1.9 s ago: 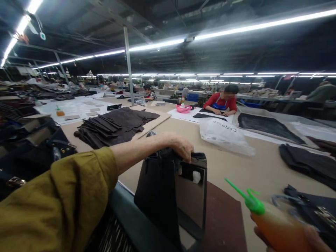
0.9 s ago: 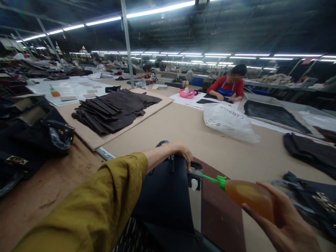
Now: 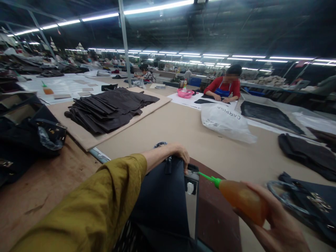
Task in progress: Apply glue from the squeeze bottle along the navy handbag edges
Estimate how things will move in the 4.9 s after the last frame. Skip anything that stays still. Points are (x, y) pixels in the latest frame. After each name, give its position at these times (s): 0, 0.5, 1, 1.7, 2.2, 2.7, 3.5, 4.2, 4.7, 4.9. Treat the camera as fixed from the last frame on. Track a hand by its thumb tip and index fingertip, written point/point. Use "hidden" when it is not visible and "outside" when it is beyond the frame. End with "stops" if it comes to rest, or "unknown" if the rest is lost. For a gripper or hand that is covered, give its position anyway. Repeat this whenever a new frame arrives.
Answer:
navy handbag: (165, 197) (165, 198) (164, 199) (163, 198) (162, 199) (162, 187) (161, 172) stops
glue squeeze bottle with green nozzle: (239, 198) (238, 205) (242, 204) (238, 200) (254, 207) (247, 197) (227, 185) (222, 187) (218, 195) (216, 199)
left hand: (187, 177)/(183, 171) (193, 175)/(185, 170) (193, 175)/(185, 172) (193, 182)/(187, 176) (190, 179)/(189, 174) unknown
right hand: (238, 209)/(246, 185) (239, 215)/(243, 192) (242, 211)/(248, 192) (240, 206)/(244, 189) (256, 210)/(257, 194) (252, 199)/(252, 186) (227, 191)/(235, 176) (223, 192)/(231, 177) (219, 202)/(226, 185) (217, 205)/(224, 188)

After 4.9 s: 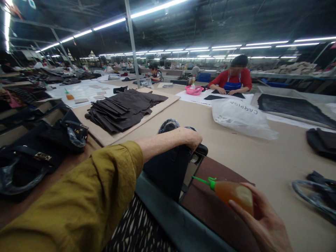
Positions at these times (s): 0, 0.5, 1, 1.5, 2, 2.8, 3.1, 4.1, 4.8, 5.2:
navy handbag: (172, 168) (172, 168) (172, 167) (175, 175) (173, 179) (167, 191) (167, 186) (166, 190) (164, 200) (160, 210)
glue squeeze bottle with green nozzle: (232, 195) (228, 203) (229, 201) (239, 195) (231, 199) (226, 199) (227, 194) (226, 203) (228, 207) (226, 208)
left hand: (191, 154)/(193, 149) (191, 155)/(194, 148) (190, 150)/(191, 144) (186, 162)/(191, 159) (183, 163)/(189, 163) (181, 170)/(179, 171) (181, 164)/(181, 164) (177, 166)/(180, 168) (178, 175)/(181, 176) (174, 183)/(183, 183)
right hand: (233, 201)/(241, 185) (229, 208)/(237, 192) (231, 207)/(237, 192) (241, 199)/(246, 185) (231, 207)/(238, 188) (228, 202)/(233, 189) (228, 197)/(233, 186) (227, 205)/(231, 192) (228, 208)/(232, 195) (226, 209)/(230, 195)

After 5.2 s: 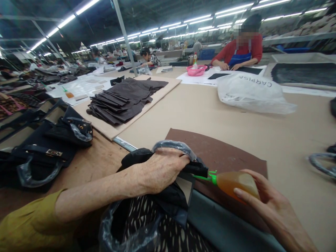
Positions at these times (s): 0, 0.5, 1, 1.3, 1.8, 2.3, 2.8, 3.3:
navy handbag: (168, 193) (165, 198) (165, 200) stops
glue squeeze bottle with green nozzle: (235, 186) (239, 193) (237, 189) (236, 188) (238, 194) (243, 206) (246, 218) (250, 234)
left hand: (180, 167)/(189, 166) (178, 171)/(193, 167) (178, 172)/(192, 167) (176, 173)/(190, 171) stops
right hand: (236, 187)/(240, 174) (240, 193)/(239, 180) (239, 191)/(244, 176) (236, 192)/(243, 177) (238, 190)/(242, 181) (242, 205)/(240, 187) (248, 221)/(241, 197) (257, 238)/(245, 210)

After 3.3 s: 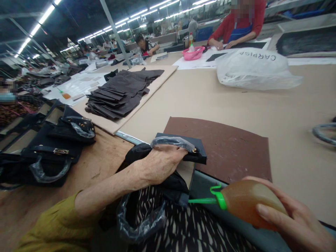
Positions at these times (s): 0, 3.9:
navy handbag: (170, 182) (170, 169)
glue squeeze bottle with green nozzle: (250, 203) (248, 191)
left hand: (177, 158)/(190, 153) (177, 147)/(187, 139)
right hand: (257, 205)/(245, 183) (248, 191)/(250, 176)

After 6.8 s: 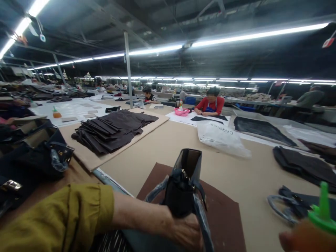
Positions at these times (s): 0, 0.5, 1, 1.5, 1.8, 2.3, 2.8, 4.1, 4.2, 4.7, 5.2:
navy handbag: hidden (180, 184) (188, 196) (196, 203) (194, 211) (202, 211) (201, 210) (202, 209) (203, 208) (202, 208) (197, 204)
glue squeeze bottle with green nozzle: hidden (202, 140) (221, 154) (231, 160) (230, 169) (245, 170) (243, 170) (245, 174) (245, 175) (242, 174) (247, 175)

